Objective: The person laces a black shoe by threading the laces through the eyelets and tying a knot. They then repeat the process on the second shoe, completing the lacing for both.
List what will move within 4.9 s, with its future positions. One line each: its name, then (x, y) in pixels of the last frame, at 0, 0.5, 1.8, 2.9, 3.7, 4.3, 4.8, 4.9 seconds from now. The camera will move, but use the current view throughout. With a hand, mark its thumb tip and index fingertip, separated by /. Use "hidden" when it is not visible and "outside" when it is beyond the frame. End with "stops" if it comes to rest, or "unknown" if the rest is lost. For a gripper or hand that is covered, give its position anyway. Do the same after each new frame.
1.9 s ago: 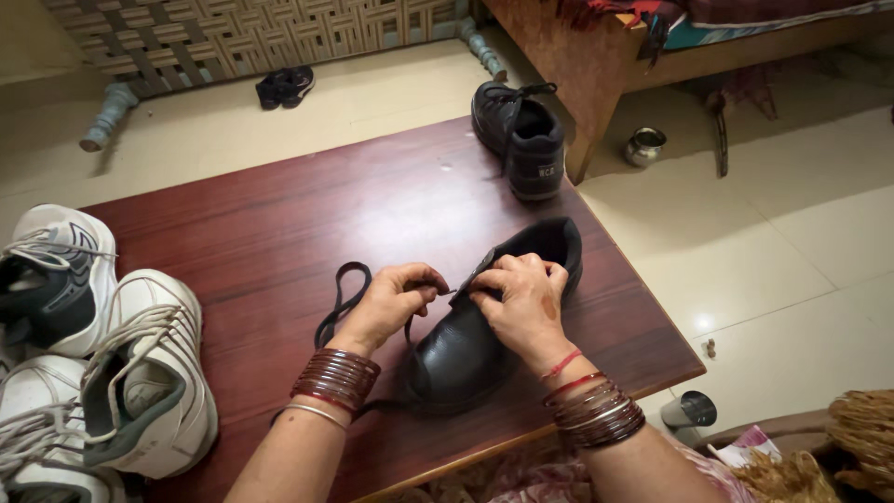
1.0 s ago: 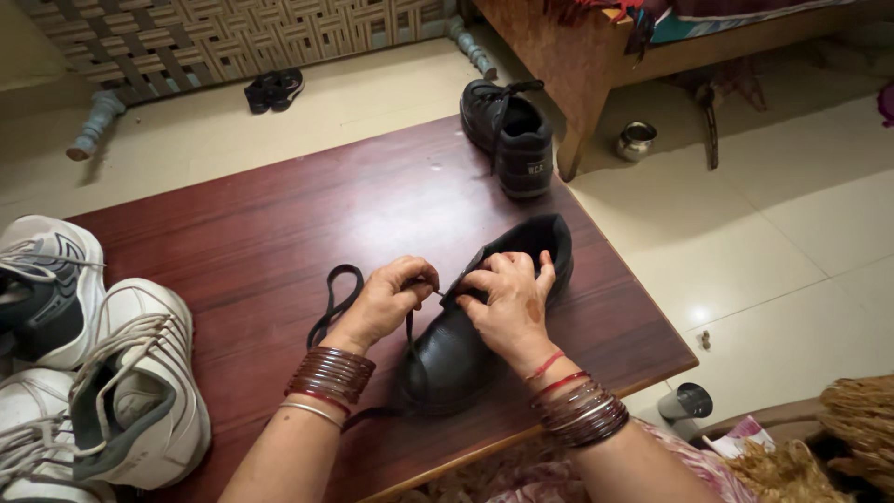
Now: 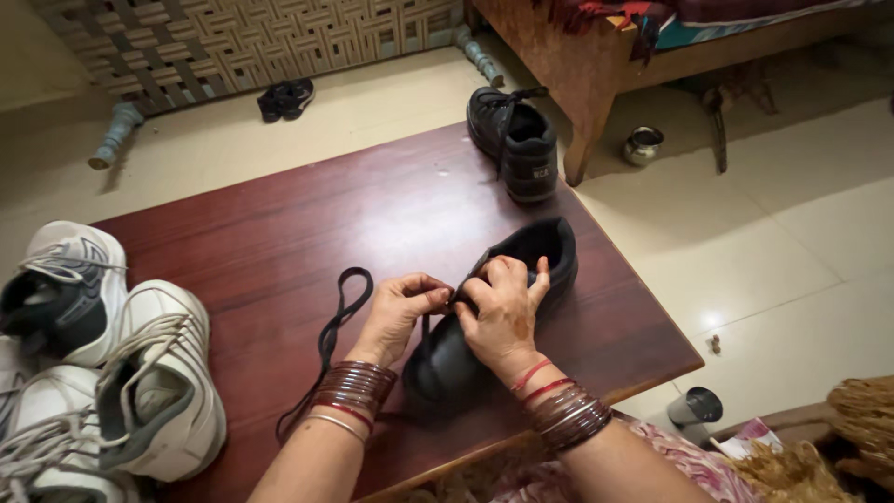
black leather shoe: (482, 316) (513, 312) (523, 332) (535, 335) (535, 335) (535, 335) (519, 321) (519, 321)
black shoelace: (335, 324) (333, 341) (566, 239) (438, 287) (441, 244) (487, 294) (420, 305) (417, 305)
left hand: (444, 294)/(447, 291) (476, 370)/(455, 339) (479, 325)/(468, 281) (405, 283)/(406, 287) (278, 286)/(290, 282) (460, 316)/(455, 299) (410, 284)/(419, 279) (408, 283)/(413, 272)
right hand: (456, 306)/(466, 298) (469, 294)/(471, 292) (664, 204)/(625, 200) (548, 244)/(548, 233) (623, 195)/(613, 206) (405, 370)/(398, 373) (485, 323)/(469, 276) (498, 313)/(475, 270)

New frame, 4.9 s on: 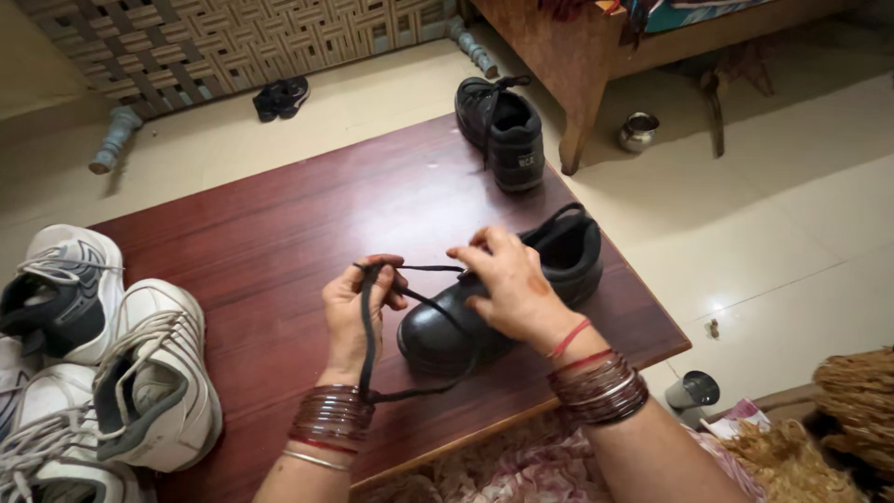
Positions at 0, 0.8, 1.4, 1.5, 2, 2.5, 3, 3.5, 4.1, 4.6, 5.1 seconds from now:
black leather shoe: (496, 300) (495, 299) (503, 273) (503, 273) (500, 275) (506, 277) (515, 290) (511, 292) (530, 279) (548, 278) (560, 285)
black shoelace: (401, 291) (413, 287) (427, 248) (427, 249) (424, 250) (429, 250) (450, 244) (450, 244) (456, 240) (483, 231) (533, 238)
left hand: (391, 269)/(396, 258) (456, 302)/(469, 305) (471, 282)/(463, 285) (471, 282)/(464, 287) (473, 284)/(469, 286) (483, 285)/(474, 274) (484, 299)/(476, 286) (487, 290)/(478, 278) (432, 287)/(413, 266) (449, 280)/(436, 257) (503, 258)/(513, 246)
right hand: (478, 295)/(454, 254) (497, 296)/(497, 282) (497, 264)/(491, 258) (496, 266)/(489, 258) (492, 266)/(486, 259) (507, 255)/(493, 256) (494, 279)/(489, 282) (499, 279)/(493, 276) (558, 240)/(561, 236) (547, 230)/(550, 231) (557, 227)/(555, 230)

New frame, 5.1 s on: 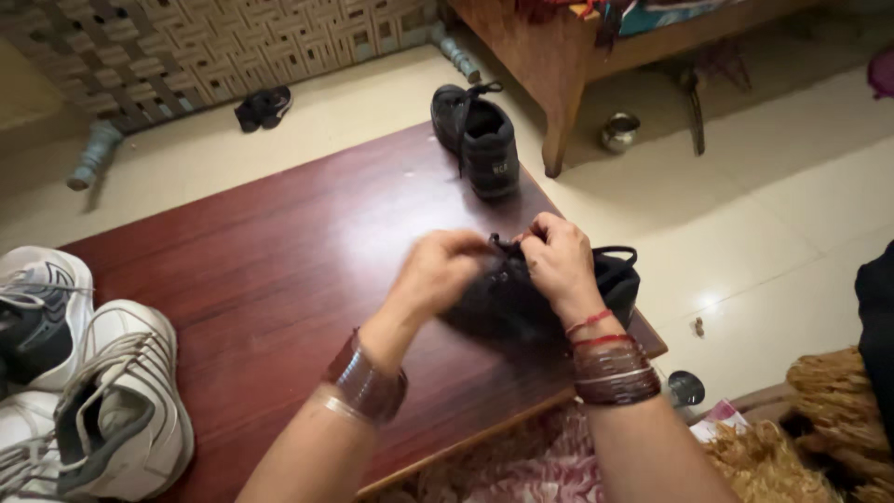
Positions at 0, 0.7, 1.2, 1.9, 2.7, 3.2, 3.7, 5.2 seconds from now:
black leather shoe: (531, 293) (499, 299) (469, 305) (463, 309) (463, 305) (465, 306) (459, 305) (446, 295)
black shoelace: (503, 246) (531, 242) (511, 268) (501, 268) (574, 245) (565, 276) (545, 261) (443, 251)
left hand: (473, 267)/(484, 255) (424, 286)/(405, 257) (381, 292)/(365, 258) (399, 307)/(391, 265) (395, 306)/(386, 266) (396, 306)/(386, 264) (392, 306)/(382, 266) (437, 291)/(415, 284)
right hand: (526, 234)/(525, 237) (588, 194)/(593, 199) (534, 226)/(535, 223) (516, 267)/(514, 255) (772, 136)/(765, 142) (616, 232)/(611, 219) (608, 256)/(597, 247) (488, 275)/(493, 251)

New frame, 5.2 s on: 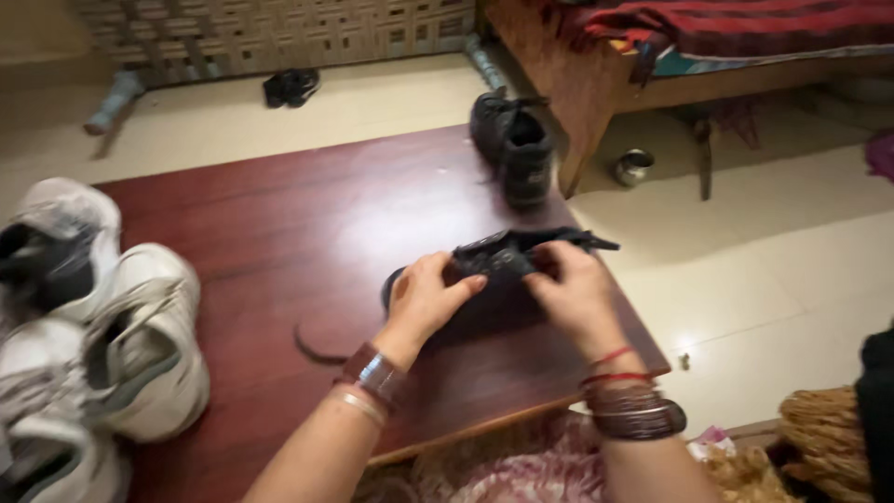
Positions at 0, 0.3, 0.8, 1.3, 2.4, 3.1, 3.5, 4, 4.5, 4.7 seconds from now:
black leather shoe: (489, 286) (493, 284) (504, 301) (511, 312) (504, 317) (506, 331) (506, 332) (506, 335) (498, 332) (499, 335)
black shoelace: (489, 245) (471, 254) (460, 261) (482, 256) (476, 262) (411, 333) (403, 320) (404, 318) (528, 243) (538, 232)
left hand: (478, 281)/(456, 272) (465, 269)/(458, 263) (449, 251)/(456, 257) (440, 269)/(447, 273) (455, 247)/(454, 240) (497, 271)/(490, 271) (501, 271)/(491, 274) (501, 273)/(495, 271) (492, 257)/(489, 239) (524, 256)/(527, 250)
right hand: (528, 275)/(536, 253) (509, 280)/(525, 254) (503, 299)/(519, 279) (533, 248)/(524, 245) (526, 266)/(524, 251) (529, 266)/(521, 265) (524, 268)/(517, 265) (514, 266)/(515, 270) (570, 210)/(568, 217) (562, 205)/(559, 209)

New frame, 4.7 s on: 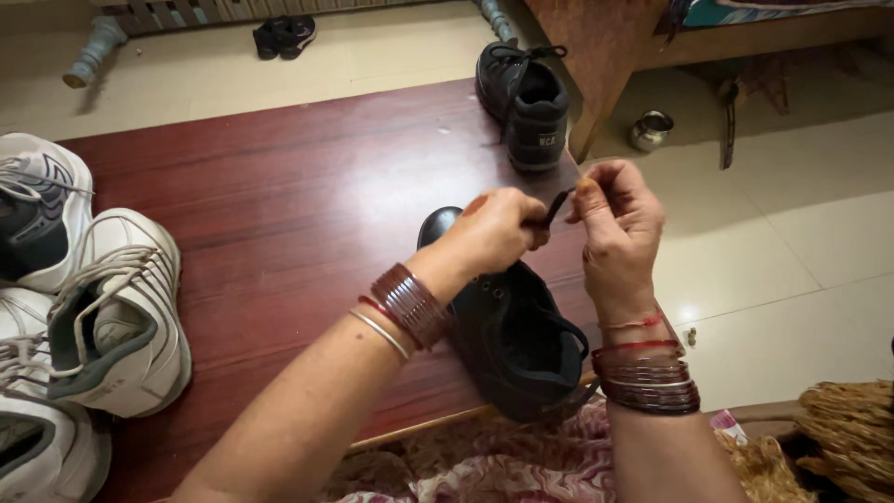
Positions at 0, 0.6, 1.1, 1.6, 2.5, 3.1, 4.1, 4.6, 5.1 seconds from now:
black leather shoe: (506, 319) (499, 309) (499, 308) (501, 309) (516, 302) (496, 299) (492, 301) (488, 286) (492, 273)
black shoelace: (555, 208) (438, 138) (369, 236) (370, 251) (539, 237) (495, 223) (488, 251) (473, 262) (477, 264)
left hand: (537, 235)/(540, 228) (274, 14)/outside (447, 231)/(452, 205) (463, 225)/(460, 228) (452, 260)/(442, 254) (449, 236)/(457, 223) (480, 256)/(488, 251) (466, 259)/(476, 247) (480, 257)/(485, 254)
right hand: (585, 179)/(581, 184) (521, 259)/(503, 240) (522, 276)/(500, 240) (524, 267)/(511, 248) (561, 208)/(558, 217) (570, 235)/(557, 221) (514, 250)/(517, 249) (527, 269)/(525, 250) (523, 254)/(516, 242)

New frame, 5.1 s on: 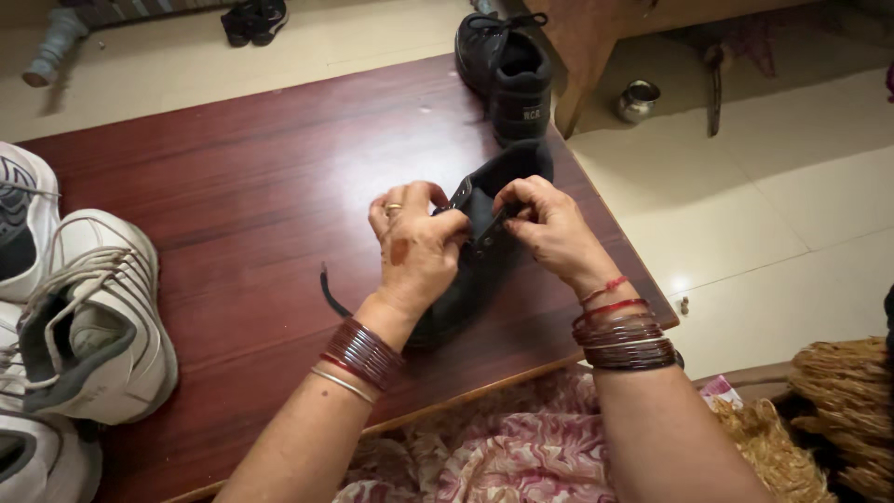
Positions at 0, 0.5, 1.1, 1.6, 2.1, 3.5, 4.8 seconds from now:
black leather shoe: (475, 249) (476, 254) (470, 249) (469, 253) hidden (478, 254) (501, 261)
black shoelace: (461, 240) (472, 240) (474, 232) (516, 200) outside (438, 191) (450, 170)
left hand: (463, 234)/(468, 230) (476, 239)/(481, 229) (474, 235)/(476, 231) (493, 231)/(495, 211) (683, 178)/(756, 108) (410, 177)/(416, 179) (302, 173)/(310, 178)
right hand: (507, 228)/(499, 216) (512, 231)/(504, 220) (497, 230)/(504, 238) (532, 184)/(524, 202) (523, 206)/(512, 187) (520, 216)/(530, 215) (591, 195)/(569, 207)

